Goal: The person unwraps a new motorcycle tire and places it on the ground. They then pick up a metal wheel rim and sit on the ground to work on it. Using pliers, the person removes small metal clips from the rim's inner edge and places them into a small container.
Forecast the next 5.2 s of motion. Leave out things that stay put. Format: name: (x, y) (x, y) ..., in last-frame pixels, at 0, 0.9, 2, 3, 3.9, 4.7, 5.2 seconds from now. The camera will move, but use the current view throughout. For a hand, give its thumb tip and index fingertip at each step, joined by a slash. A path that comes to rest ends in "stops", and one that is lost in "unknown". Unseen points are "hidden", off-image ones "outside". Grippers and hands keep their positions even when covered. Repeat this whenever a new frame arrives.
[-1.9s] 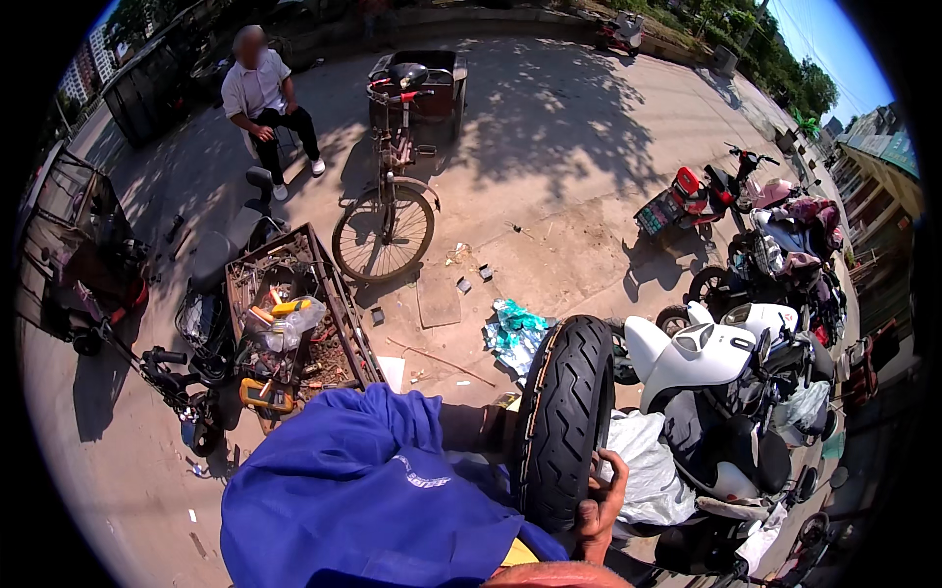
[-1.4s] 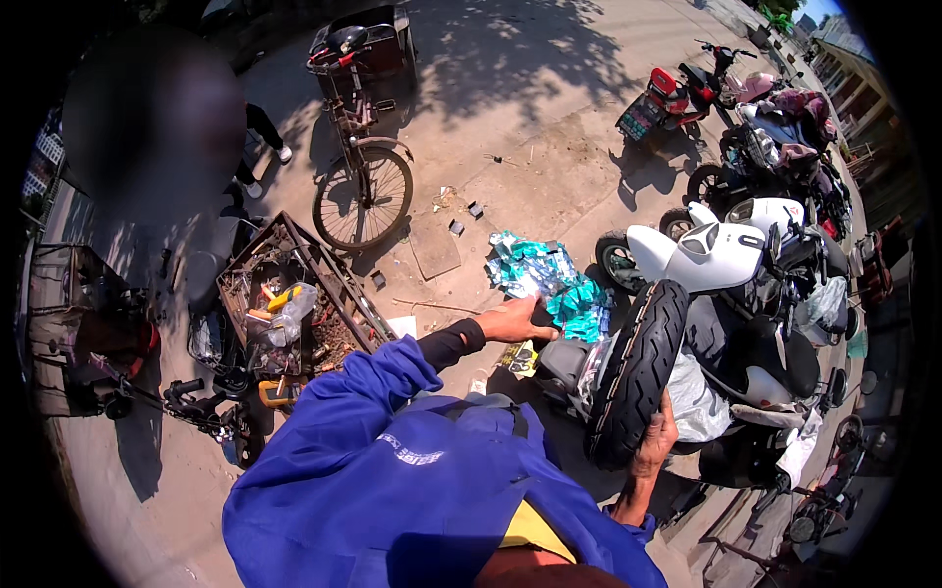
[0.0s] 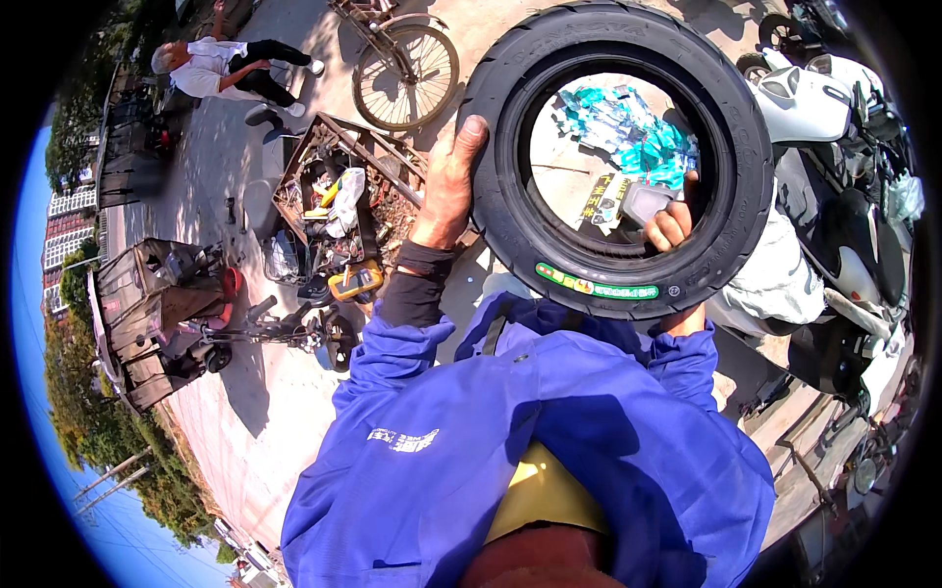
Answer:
new black motorcycle tire: (615, 159) (389, 435) (367, 520) (376, 511) (426, 475) (445, 444) (442, 447)
left hand: (476, 117)/(501, 117) (353, 383)/(336, 344) (398, 441)/(400, 446) (374, 490)/(389, 478) (428, 457)/(436, 444) (430, 418)/(447, 415) (418, 420)/(429, 417)
right hand: (659, 234)/(653, 201) (552, 336)/(514, 287) (351, 452)/(334, 422) (315, 477)/(316, 469) (345, 482)/(345, 477) (403, 435)/(414, 451) (405, 432)/(419, 446)

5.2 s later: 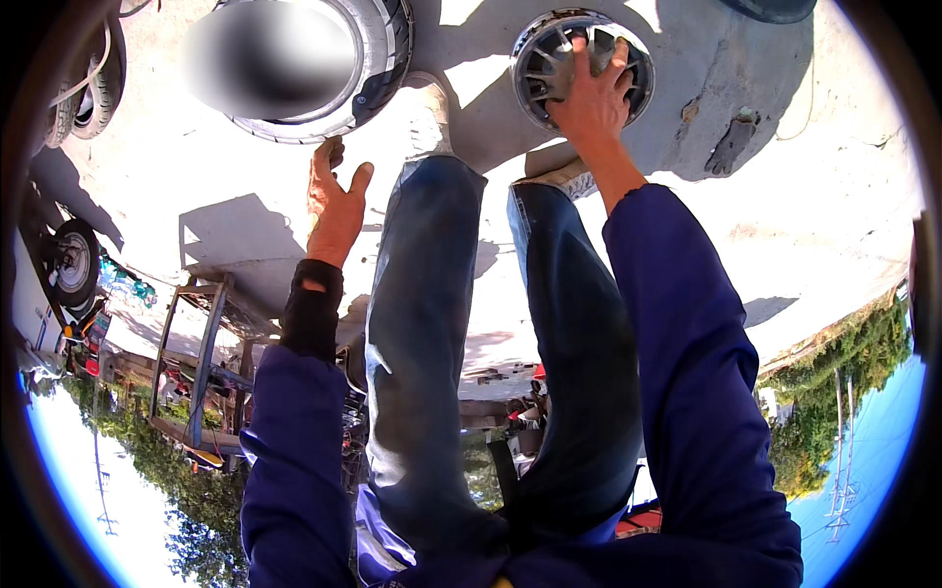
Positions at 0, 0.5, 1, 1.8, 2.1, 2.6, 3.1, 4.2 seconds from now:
spoked metal wheel rim: (581, 71) (610, 181) hidden hidden hidden hidden hidden hidden
left hand: (366, 165)/(338, 139) (417, 355)/(372, 284) outside/(357, 545) outside unknown
right hand: (555, 100)/(574, 33) (610, 221)/(661, 114) unknown

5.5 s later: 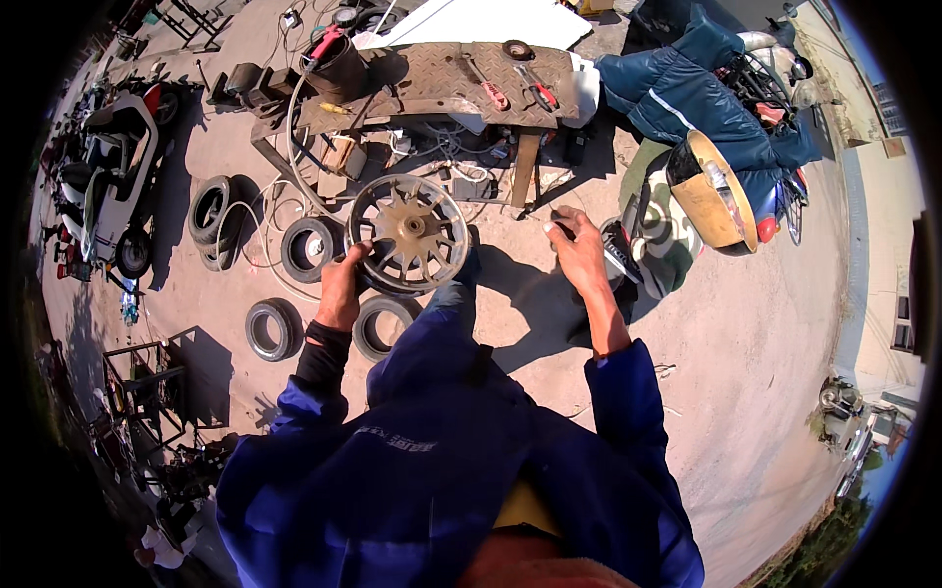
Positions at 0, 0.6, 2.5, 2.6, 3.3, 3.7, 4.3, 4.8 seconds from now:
spoked metal wheel rim: (409, 232) (411, 119) (339, 448) (338, 461) (287, 530) (220, 515) (119, 459) (75, 393)
red and black needle-nose pliers: (539, 91) (538, 88) (334, 393) (336, 408) (261, 503) (198, 493) (113, 444) (74, 380)
left hand: (362, 245)/(372, 247) (379, 134)/(385, 143) (377, 465)/(353, 473) (377, 477)/(355, 486) (320, 549)/(298, 557) (249, 534)/(231, 541) (156, 494)/(156, 500) (89, 418)/(89, 409)
right hand: (548, 227)/(559, 213) (543, 122)/(549, 101) (356, 384)/(341, 368) (354, 401)/(341, 385) (280, 498)/(283, 487) (215, 490)/(218, 480) (118, 444)/(124, 441) (80, 380)/(83, 381)

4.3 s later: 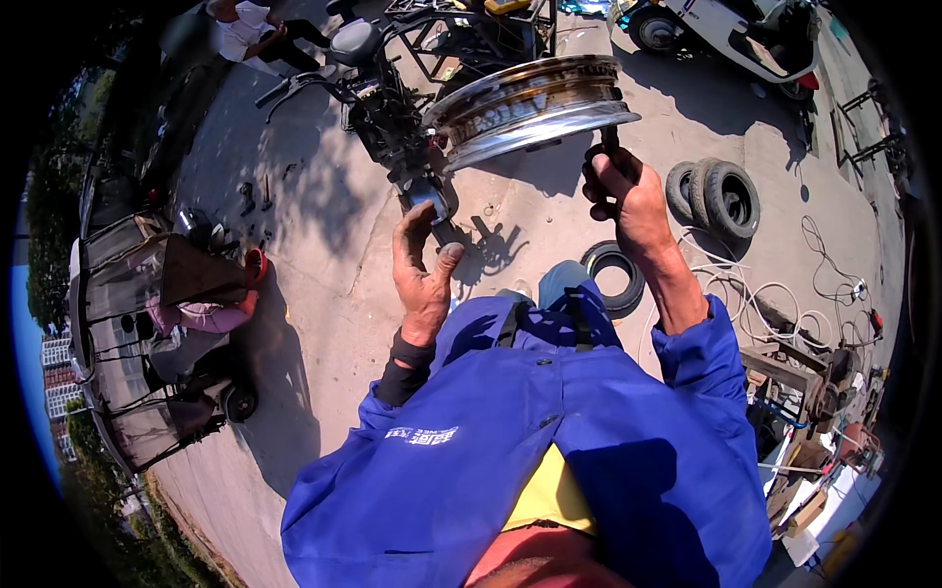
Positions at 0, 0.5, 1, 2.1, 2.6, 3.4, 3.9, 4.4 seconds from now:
spoked metal wheel rim: (530, 112) outside outside (863, 102) hidden hidden hidden (903, 304)
red and black needle-nose pliers: (611, 151) (661, 3) (735, 1) (862, 116) (897, 172) hidden hidden (910, 287)
left hand: (467, 245)/(425, 205) outside outside (857, 80)/(860, 94) unknown
right hand: (597, 155)/(592, 165) (654, 9)/(650, 13) outside/(725, 1) (860, 107)/(857, 108) unknown

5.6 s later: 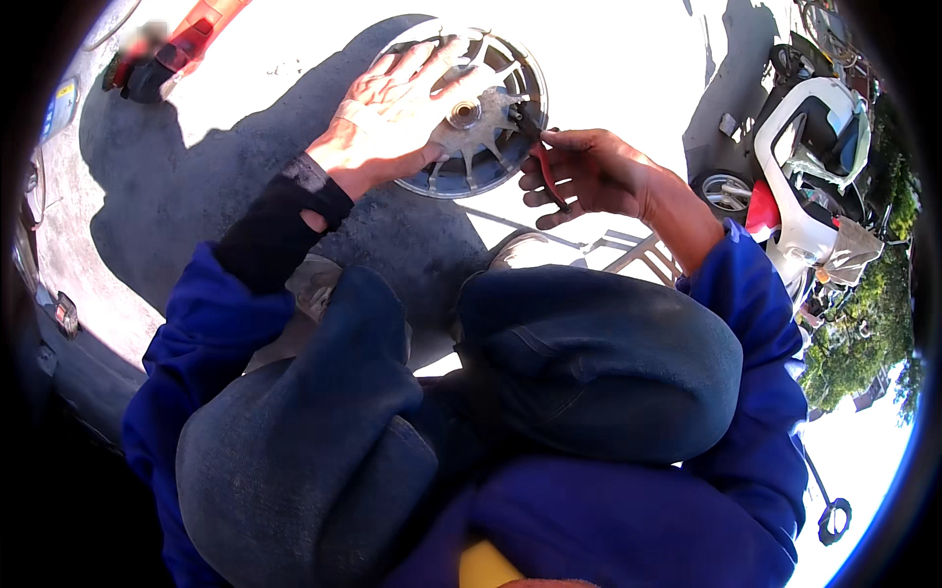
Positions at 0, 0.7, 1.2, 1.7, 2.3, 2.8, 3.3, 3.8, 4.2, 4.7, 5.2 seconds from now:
spoked metal wheel rim: (459, 109) (474, 124) (469, 121) (468, 122) (480, 109) (475, 103) (468, 124) (464, 117) (466, 115) (406, 143) (364, 136)
red and black needle-nose pliers: (539, 147) (558, 126) (565, 129) (562, 127) (563, 138) (546, 138) (584, 141) (579, 159) (571, 169) (574, 171) (503, 175)
small bent valve stem: (517, 110) (529, 102) (533, 102) (527, 102) hidden hidden (572, 99) (578, 69) stops
left hand: (430, 134)/(480, 66) (463, 134)/(485, 67) (477, 139)/(492, 70) (468, 115)/(486, 71) (489, 134)/(491, 66) (473, 152)/(469, 74) (472, 151)/(472, 69) (482, 143)/(480, 58) (495, 130)/(514, 69) (427, 157)/(456, 112) (346, 173)/(354, 127)
right hand: (545, 134)/(532, 168) (563, 152)/(577, 167) (564, 152)/(583, 164) (584, 154)/(589, 161) (572, 196)/(566, 175) (550, 178)/(552, 152) (571, 162)/(585, 129) (570, 175)/(563, 172) (557, 185)/(552, 179) (570, 190)/(582, 165) (511, 201)/(514, 162)

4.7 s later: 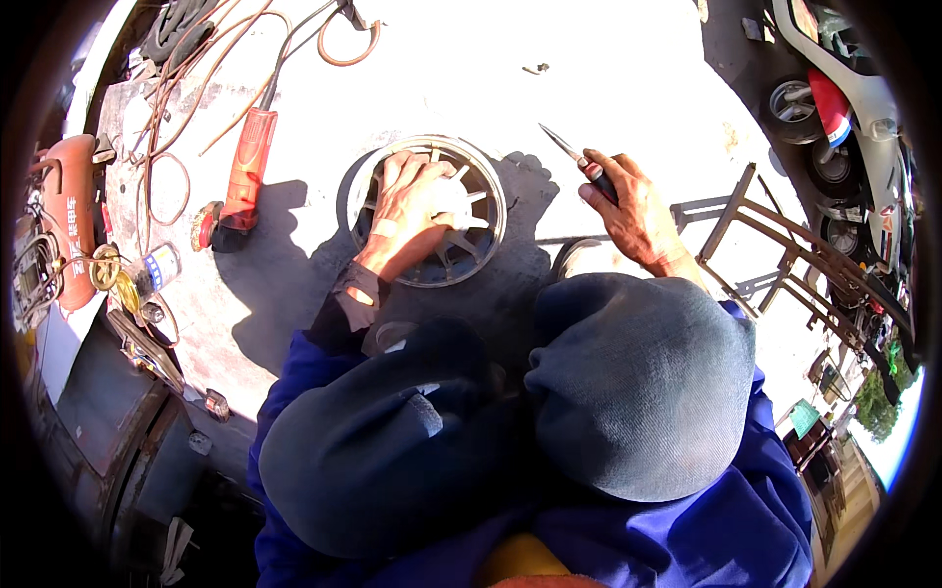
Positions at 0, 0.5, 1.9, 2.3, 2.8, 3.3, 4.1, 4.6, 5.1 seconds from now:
spoked metal wheel rim: (427, 210) (379, 221) (388, 195) (401, 207) (408, 200) (398, 195) stops
red and black needle-nose pliers: (584, 165) (504, 203) (492, 198) (507, 152) (547, 237) hidden hidden hidden hidden
small black rubber valve base: hidden (410, 215) hidden (495, 71) hidden hidden hidden hidden hidden
metal tray of repair supplies: (146, 350) (146, 350) (146, 350) (146, 350) (146, 350) (146, 350) (146, 350) (160, 359) (186, 367)
left hand: (453, 213)/(452, 168) (384, 252)/(363, 220) (421, 201)/(394, 163) (432, 205)/(420, 169) (449, 179)/(423, 150) (278, 281)/(264, 271) (185, 336)/(170, 357) (174, 341)/(169, 340) (196, 351)/(177, 368)
right hand: (586, 185)/(593, 155) (517, 223)/(511, 187) (483, 193)/(478, 210) (508, 171)/(506, 168) (568, 255)/(545, 220) (548, 274)/(530, 267) (316, 291)/(280, 296) (344, 300)/(296, 294) (341, 295)/(293, 296)

